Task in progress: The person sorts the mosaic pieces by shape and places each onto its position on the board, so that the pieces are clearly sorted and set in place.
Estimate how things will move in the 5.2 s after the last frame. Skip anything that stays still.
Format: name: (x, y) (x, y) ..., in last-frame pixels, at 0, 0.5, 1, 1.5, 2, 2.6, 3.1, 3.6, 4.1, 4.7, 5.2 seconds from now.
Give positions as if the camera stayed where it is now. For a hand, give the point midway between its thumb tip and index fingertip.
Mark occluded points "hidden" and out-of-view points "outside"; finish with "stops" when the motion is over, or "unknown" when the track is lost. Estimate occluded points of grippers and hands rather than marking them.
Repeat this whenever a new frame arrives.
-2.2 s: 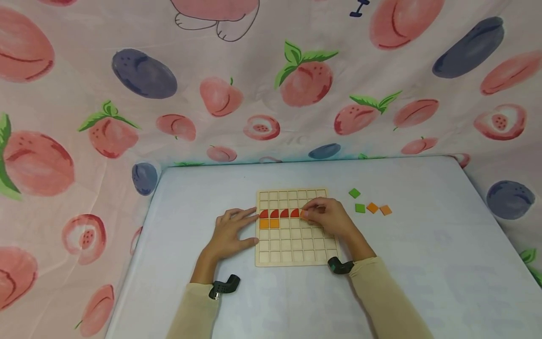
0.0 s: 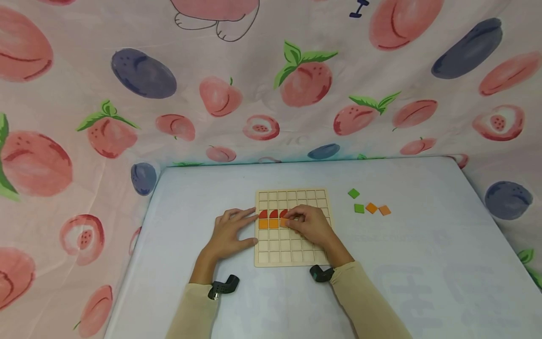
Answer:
right hand: (286, 220) (286, 220) (286, 221) (287, 221) (296, 216) (333, 204) (363, 203) (383, 207) (383, 210) (386, 215) (387, 218)

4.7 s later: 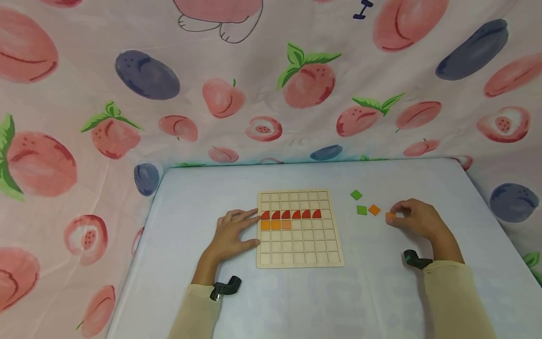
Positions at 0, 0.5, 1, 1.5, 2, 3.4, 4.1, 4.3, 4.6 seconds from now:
light orange square tile: (390, 218) (391, 220) (392, 220) (383, 219) (352, 219) (303, 222) (296, 223) stops
right hand: (389, 216) (390, 220) (390, 220) (382, 218) (352, 217) (306, 219) (300, 220) stops

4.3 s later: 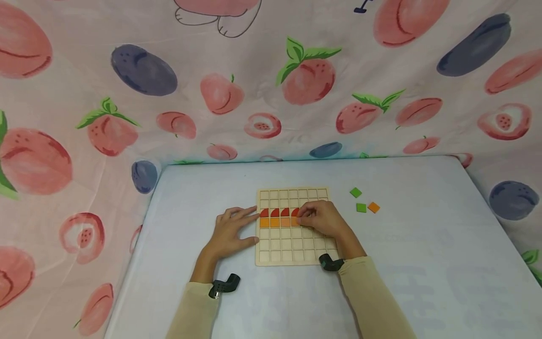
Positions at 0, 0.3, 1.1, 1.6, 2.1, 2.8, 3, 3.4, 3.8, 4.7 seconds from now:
right hand: (299, 219) (299, 219) (299, 219) (300, 220) (310, 213) (355, 202) (366, 202) (372, 204) (372, 207) (373, 215)

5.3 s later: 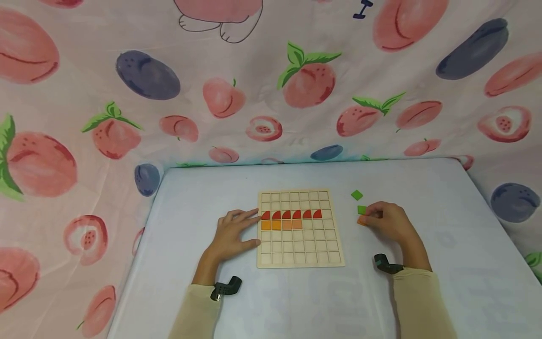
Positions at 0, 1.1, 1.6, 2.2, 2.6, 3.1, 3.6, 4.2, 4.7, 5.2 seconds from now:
bright orange square tile: (362, 220) (326, 215) (310, 221) (310, 221) stops
right hand: (363, 217) (327, 214) (314, 219) (311, 218) (311, 217) (311, 220) (310, 220) (310, 221) (310, 220) (340, 206)

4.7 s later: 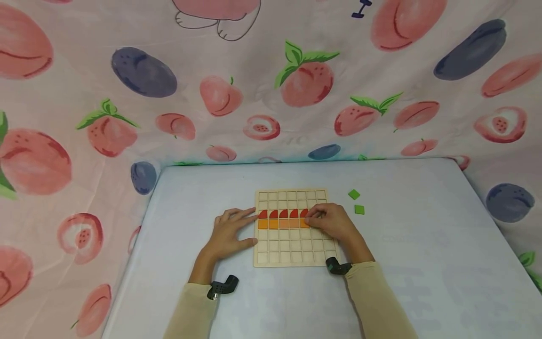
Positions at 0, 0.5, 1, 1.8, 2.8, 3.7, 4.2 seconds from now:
green square tile: (359, 209) hidden hidden (359, 210) (334, 215) (316, 219) (316, 221)
right hand: (307, 219) (337, 205) (358, 205) (360, 209) (336, 210) (319, 218) (318, 219)

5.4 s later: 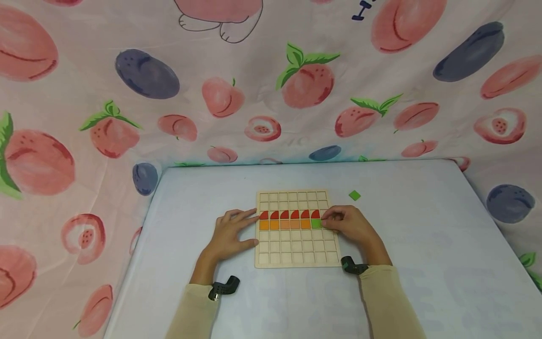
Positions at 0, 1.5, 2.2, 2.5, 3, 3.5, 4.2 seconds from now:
green square tile: (354, 195) (355, 195) (351, 203) (345, 211) (334, 217) (326, 219) (326, 223)
right hand: (323, 222) (355, 196) (354, 202) (350, 207) (337, 214) (330, 215) (328, 220)

